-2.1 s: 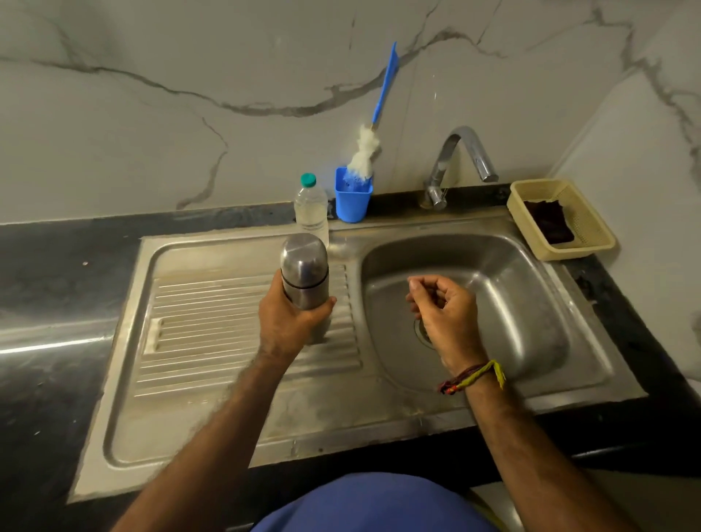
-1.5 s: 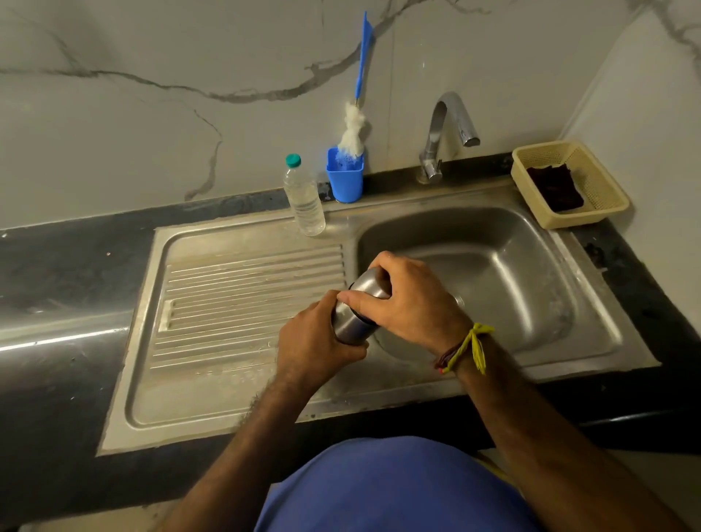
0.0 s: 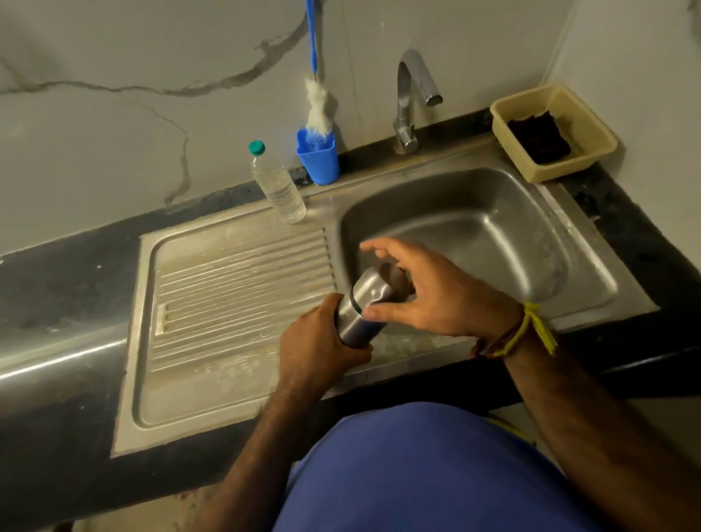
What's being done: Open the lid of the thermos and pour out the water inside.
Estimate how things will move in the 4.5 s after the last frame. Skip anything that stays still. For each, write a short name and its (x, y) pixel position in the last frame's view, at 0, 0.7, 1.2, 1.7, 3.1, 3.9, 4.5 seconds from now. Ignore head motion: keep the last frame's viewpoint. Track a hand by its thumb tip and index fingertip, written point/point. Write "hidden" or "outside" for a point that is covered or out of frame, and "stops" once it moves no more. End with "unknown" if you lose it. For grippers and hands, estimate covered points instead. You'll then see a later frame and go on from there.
steel thermos body: (350, 328) (324, 336) (277, 321) (261, 317) (305, 336) (304, 340) (270, 332)
steel cup lid with black interior: (379, 287) (348, 292) (351, 283) (313, 252) stops
black thermos stopper: hidden hidden (275, 276) (248, 273) (323, 291) (321, 298) (342, 272)
left hand: (371, 341)/(348, 300) (344, 351)/(322, 307) (307, 329)/(271, 303) (289, 321)/(253, 300) (325, 352)/(298, 310) (323, 357)/(297, 316) (297, 346)/(261, 319)
right hand: (366, 312)/(360, 249) (337, 312)/(338, 271) (344, 308)/(355, 266) (305, 273)/(315, 243) (299, 315)/(309, 289) (320, 324)/(294, 280) (341, 293)/(344, 253)

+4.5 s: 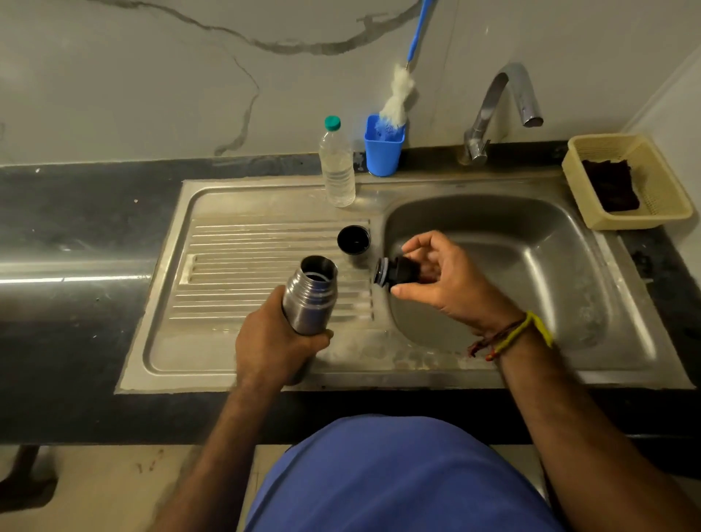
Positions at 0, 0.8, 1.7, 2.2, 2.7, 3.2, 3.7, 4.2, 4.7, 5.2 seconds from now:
steel thermos body: (308, 313) (285, 305) (384, 316) (387, 318) (386, 326) (387, 322) (387, 322) (387, 322) (389, 322) (388, 316)
black thermos stopper: (398, 272) (332, 281) (321, 280) stops
left hand: (332, 334)/(301, 297) (315, 320)/(279, 289) (388, 345)/(375, 304) (389, 343)/(379, 305) (389, 348)/(381, 311) (388, 346)/(381, 309) (388, 346)/(381, 309) (389, 347)/(382, 309) (390, 348)/(383, 309) (389, 342)/(381, 303)
right hand: (393, 293)/(405, 254) (325, 301)/(326, 267) (465, 319)/(479, 299) (472, 324)/(478, 307) (474, 321)/(482, 304) (479, 323)/(485, 304) stops

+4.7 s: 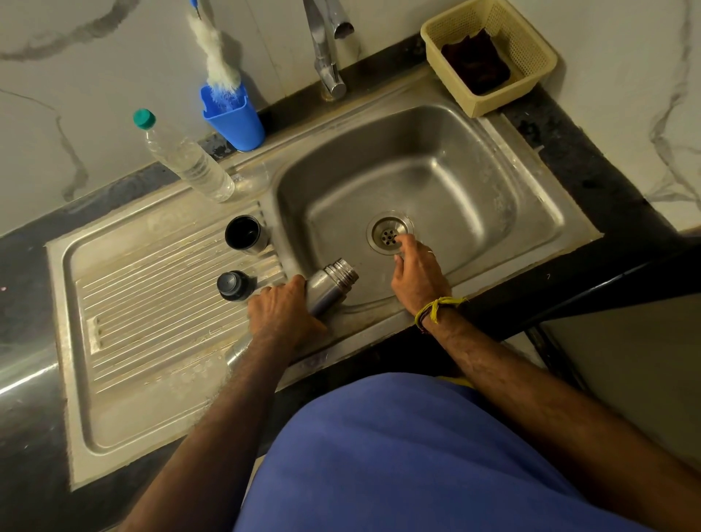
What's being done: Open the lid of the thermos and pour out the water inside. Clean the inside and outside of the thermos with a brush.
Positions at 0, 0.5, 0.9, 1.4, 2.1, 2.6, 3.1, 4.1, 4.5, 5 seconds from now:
steel thermos body: (311, 298) (307, 293) (282, 302) (268, 290) (306, 272) (249, 262) (254, 250) (250, 244) (254, 248) (301, 208)
blue and white bottle brush: (203, 27) (203, 27) (203, 27) (203, 27) (203, 27) (203, 27) (203, 27) (192, 40) outside (441, 33)
left hand: (322, 323)/(301, 288) (317, 318)/(296, 283) (312, 314)/(293, 272) (297, 294)/(288, 267) (321, 302)/(294, 267) (293, 267)/(245, 253) (287, 263)/(242, 232) (280, 255)/(240, 228) (286, 263)/(247, 234) (323, 236)/(288, 195)
right hand: (398, 258)/(398, 237) (399, 257)/(398, 237) (400, 257)/(398, 238) (399, 256)/(400, 235) (398, 255)/(398, 240) (368, 233)/(373, 226) (272, 136)/(277, 124) (182, 33)/(198, 51) outside (443, 4)/(440, 18)

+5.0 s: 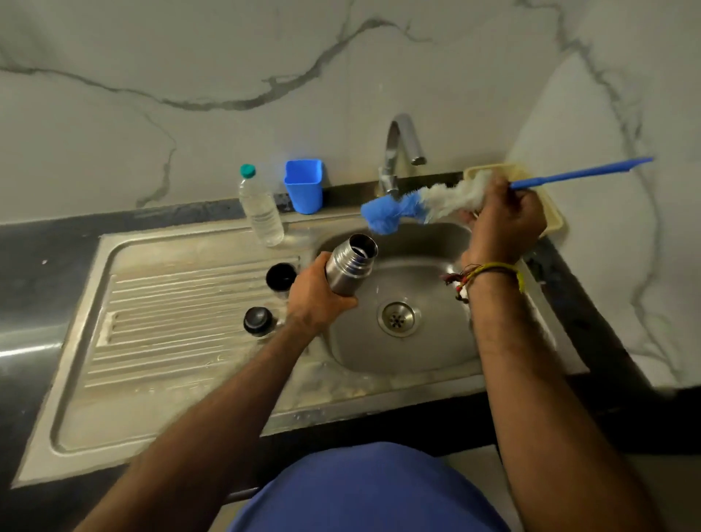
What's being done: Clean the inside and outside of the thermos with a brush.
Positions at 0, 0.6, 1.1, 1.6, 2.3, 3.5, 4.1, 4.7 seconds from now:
steel thermos body: (345, 272) (392, 277) (386, 277) (389, 288) (380, 269) (356, 260) (350, 249) (345, 231)
blue and white bottle brush: (493, 188) (545, 198) (465, 207) (452, 238) (421, 244) (397, 240) (389, 239) (400, 263)
left hand: (356, 300)/(338, 259) (400, 304)/(385, 267) (397, 305)/(385, 262) (403, 313)/(390, 273) (394, 294)/(384, 255) (373, 281)/(363, 243) (362, 275)/(357, 237) (363, 256)/(366, 224)
right hand: (499, 172)/(494, 179) (555, 188)/(549, 193) (472, 187)/(475, 184) (486, 191)/(477, 195) (440, 214)/(430, 217) (420, 225)/(410, 223) (420, 232)/(422, 225) (431, 278)/(422, 275)

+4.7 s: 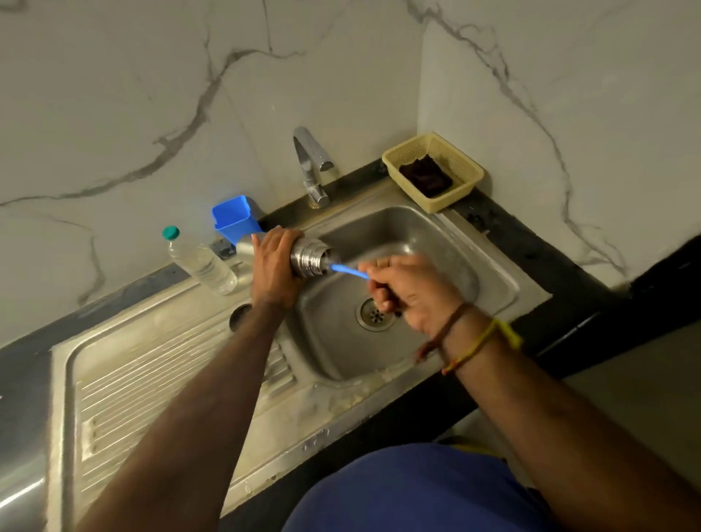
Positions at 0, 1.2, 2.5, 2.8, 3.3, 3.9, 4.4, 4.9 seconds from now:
steel thermos body: (285, 255) (307, 266) (290, 274) (294, 270) (331, 271) (324, 257) (347, 281) (317, 296)
blue and white bottle brush: (337, 268) (366, 303) (360, 306) (365, 306) (403, 284) (457, 237) (421, 270) (376, 291)
left hand: (311, 271)/(302, 241) (320, 287)/(326, 253) (307, 299)/(315, 267) (310, 295)/(319, 264) (350, 293)/(347, 259) (335, 280)/(325, 252) (350, 270)/(332, 264) (301, 268)/(326, 280)
right hand: (371, 270)/(362, 271) (388, 302)/(389, 318) (370, 319)/(379, 310) (371, 312)/(387, 320) (405, 293)/(415, 270) (481, 231)/(512, 228) (433, 288)/(434, 311) (393, 302)/(384, 296)

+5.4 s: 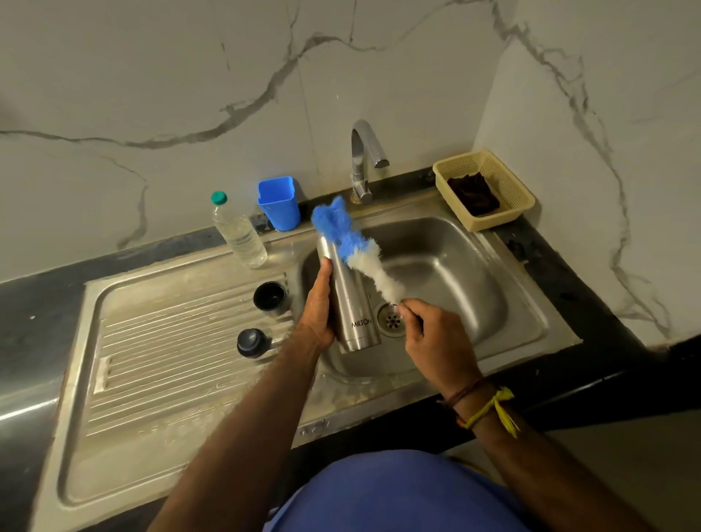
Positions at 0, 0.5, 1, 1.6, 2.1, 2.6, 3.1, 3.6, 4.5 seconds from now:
steel thermos body: (348, 292) (338, 275) (335, 274) (319, 256) (315, 254) (334, 256) (358, 285) (354, 303) (340, 280)
blue and white bottle brush: (392, 294) (388, 292) (394, 314) (396, 327) (409, 343) (420, 332) (410, 322) (404, 305) (405, 334)
left hand: (332, 258)/(357, 273) (319, 243)/(345, 260) (322, 246)/(345, 257) (307, 236)/(331, 248) (306, 232)/(332, 251) (319, 233)/(348, 250) (350, 268)/(369, 283) (342, 277)/(366, 302) (330, 263)/(348, 273)
right hand: (406, 306)/(398, 310) (397, 306)/(391, 308) (406, 329)/(398, 324) (409, 342)/(401, 339) (422, 357)/(416, 348) (431, 344)/(423, 343) (423, 335)/(417, 334) (419, 317)/(410, 321) (416, 347)/(408, 349)

